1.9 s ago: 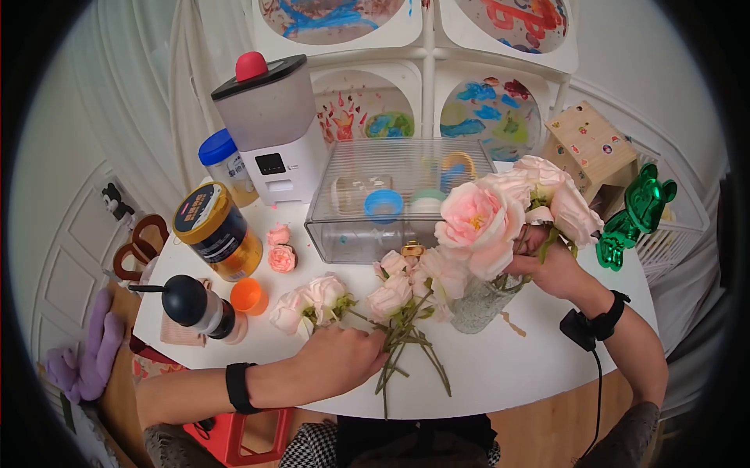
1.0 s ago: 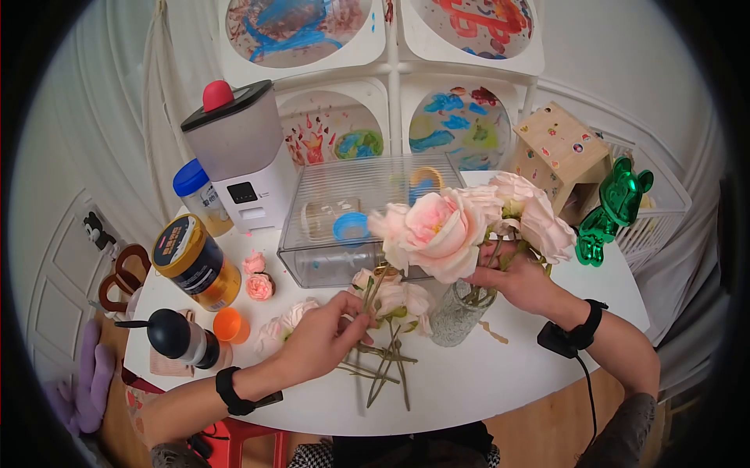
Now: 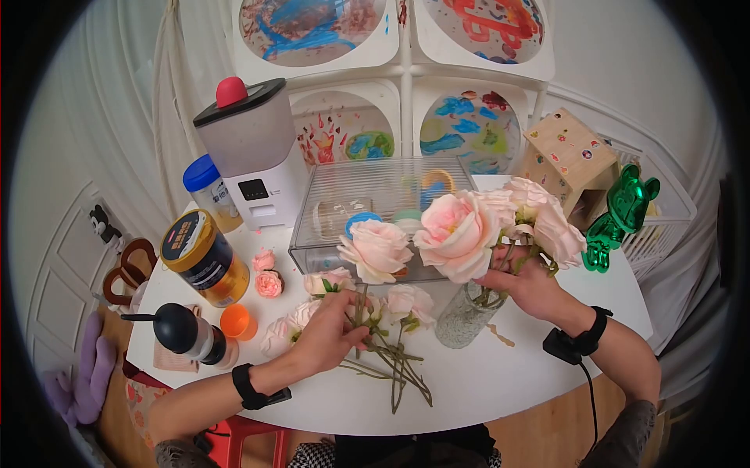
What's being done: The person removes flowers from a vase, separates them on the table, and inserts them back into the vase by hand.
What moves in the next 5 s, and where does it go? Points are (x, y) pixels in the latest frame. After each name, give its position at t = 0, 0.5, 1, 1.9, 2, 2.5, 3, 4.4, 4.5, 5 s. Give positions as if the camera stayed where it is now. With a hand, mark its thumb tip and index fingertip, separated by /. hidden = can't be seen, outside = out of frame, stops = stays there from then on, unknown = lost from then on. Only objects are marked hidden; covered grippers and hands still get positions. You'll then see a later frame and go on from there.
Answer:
large pink rose with stem: (373, 261) (387, 269) (415, 298) (401, 302) (403, 301) (411, 298) (415, 271) (402, 239) (388, 210) (309, 223)
small pink rose with stem: (334, 290) (329, 290) (333, 290) (326, 295) (328, 294) (323, 291) (322, 283) (373, 292) (377, 285) (377, 285)
left hand: (371, 330)/(366, 307) (360, 351)/(365, 309) (359, 344)/(366, 308) (331, 334)/(349, 304) (327, 334)/(343, 308) (333, 323)/(327, 309) (341, 316)/(329, 301) (319, 283)/(330, 288) (313, 276)/(325, 279) (424, 291)/(414, 282)
right hand: (477, 278)/(475, 274) (478, 280)/(472, 270) (478, 279)/(473, 269) (479, 278)/(475, 270) (480, 279)/(476, 271) (480, 279)/(479, 274) (479, 281)/(477, 272) (482, 277)/(493, 274) (482, 277)/(492, 272) (486, 272)/(483, 264)

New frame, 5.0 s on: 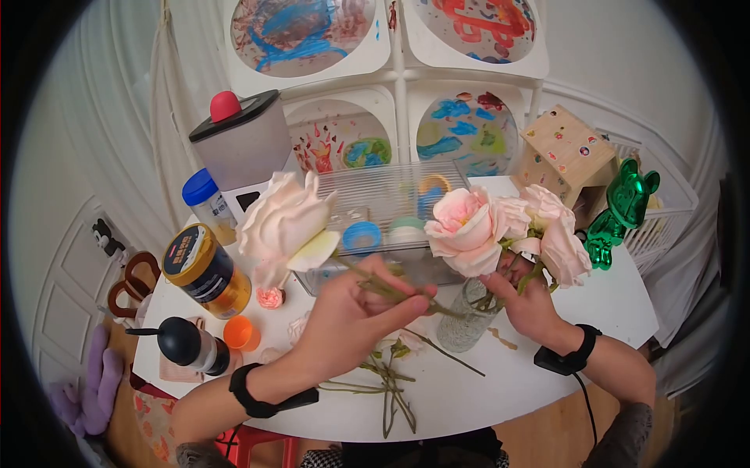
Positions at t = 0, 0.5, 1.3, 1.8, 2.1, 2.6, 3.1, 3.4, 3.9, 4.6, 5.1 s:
bunch of pink roses: (507, 234) (527, 235) (519, 234) (518, 230) (522, 231) (522, 231) (537, 244) (527, 256) (516, 255) (510, 256) (520, 266)
large pink rose with stem: (301, 238) (424, 236) (440, 266) (461, 259) (463, 248) (465, 243) (473, 269) (463, 292) (472, 288) (460, 275) (478, 284)
left hand: (416, 301)/(407, 292) (469, 296)/(450, 278) (430, 266)/(431, 225) (447, 284)/(429, 243) (455, 273)/(439, 204) (454, 267)/(448, 209) (493, 296)/(477, 209) (467, 335)/(421, 234) (485, 335)/(492, 286) (495, 295)/(492, 265) (497, 338)/(505, 285)
right hand: (482, 277)/(480, 270) (486, 276)/(481, 264) (484, 276)/(478, 261) (483, 272)/(486, 269) (483, 274)/(489, 272) (480, 281)/(482, 271) (492, 298)/(502, 248) (498, 321)/(499, 274) (493, 316)/(490, 273) (507, 311)/(508, 278) (510, 323)/(515, 290)

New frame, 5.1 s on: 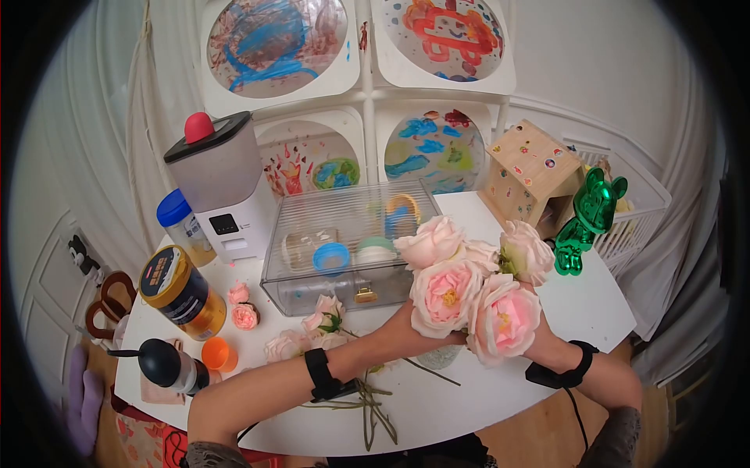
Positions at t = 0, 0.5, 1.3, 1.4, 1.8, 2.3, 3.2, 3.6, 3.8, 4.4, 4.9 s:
bunch of pink roses: (485, 278) (470, 259) (463, 272) (462, 275) (458, 281) (465, 285) (474, 307) (471, 302) (474, 300) (462, 312) (478, 298)
large pink rose with stem: (445, 298) (435, 299) (413, 299) (412, 298) (429, 304) (432, 303) (424, 314) (414, 309) (417, 304) (423, 312) (434, 305)
left hand: (467, 348)/(471, 298) (451, 323)/(456, 288) (454, 326)/(455, 289) (456, 328)/(457, 291) (458, 331)/(462, 292) (463, 333)/(470, 292) (451, 348)/(466, 313) (452, 328)/(468, 307) (456, 338)/(468, 310) (464, 328)/(469, 299) (462, 325)/(464, 298)
right hand: (478, 333)/(481, 302) (517, 300)/(530, 266) (518, 290)/(514, 254) (520, 300)/(518, 266) (527, 263)/(525, 220) (470, 263)/(456, 243) (498, 371)/(480, 327) (479, 345)/(469, 306) (481, 348)/(471, 303) (470, 377)/(443, 264) (507, 291)/(496, 240)

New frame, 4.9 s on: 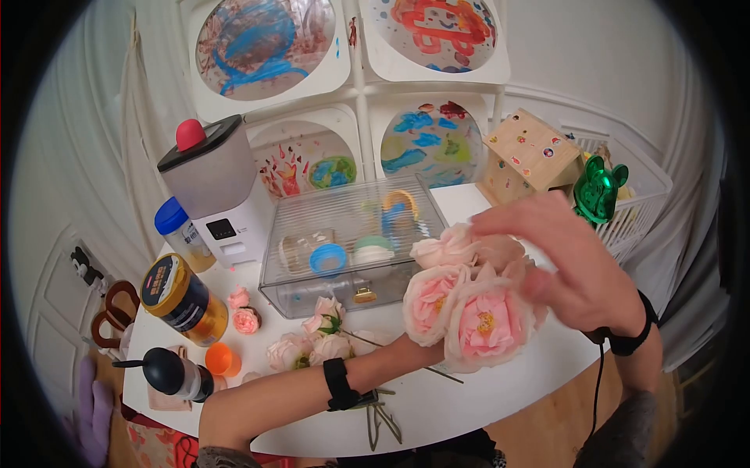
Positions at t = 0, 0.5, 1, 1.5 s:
bunch of pink roses: (478, 295) (431, 242) (144, 274) (203, 410)
large pink rose with stem: (434, 303) (375, 271) (191, 231) (226, 376)
textured glass vase: hidden (453, 326) (271, 353) (289, 434)
left hand: (463, 323)/(464, 295) (445, 292)/(441, 265) (197, 277)/(222, 273) (210, 420)/(243, 412)
right hand: (502, 295)/(491, 239) (550, 266)/(528, 293) (404, 366)/(417, 365) (394, 402)/(410, 389)

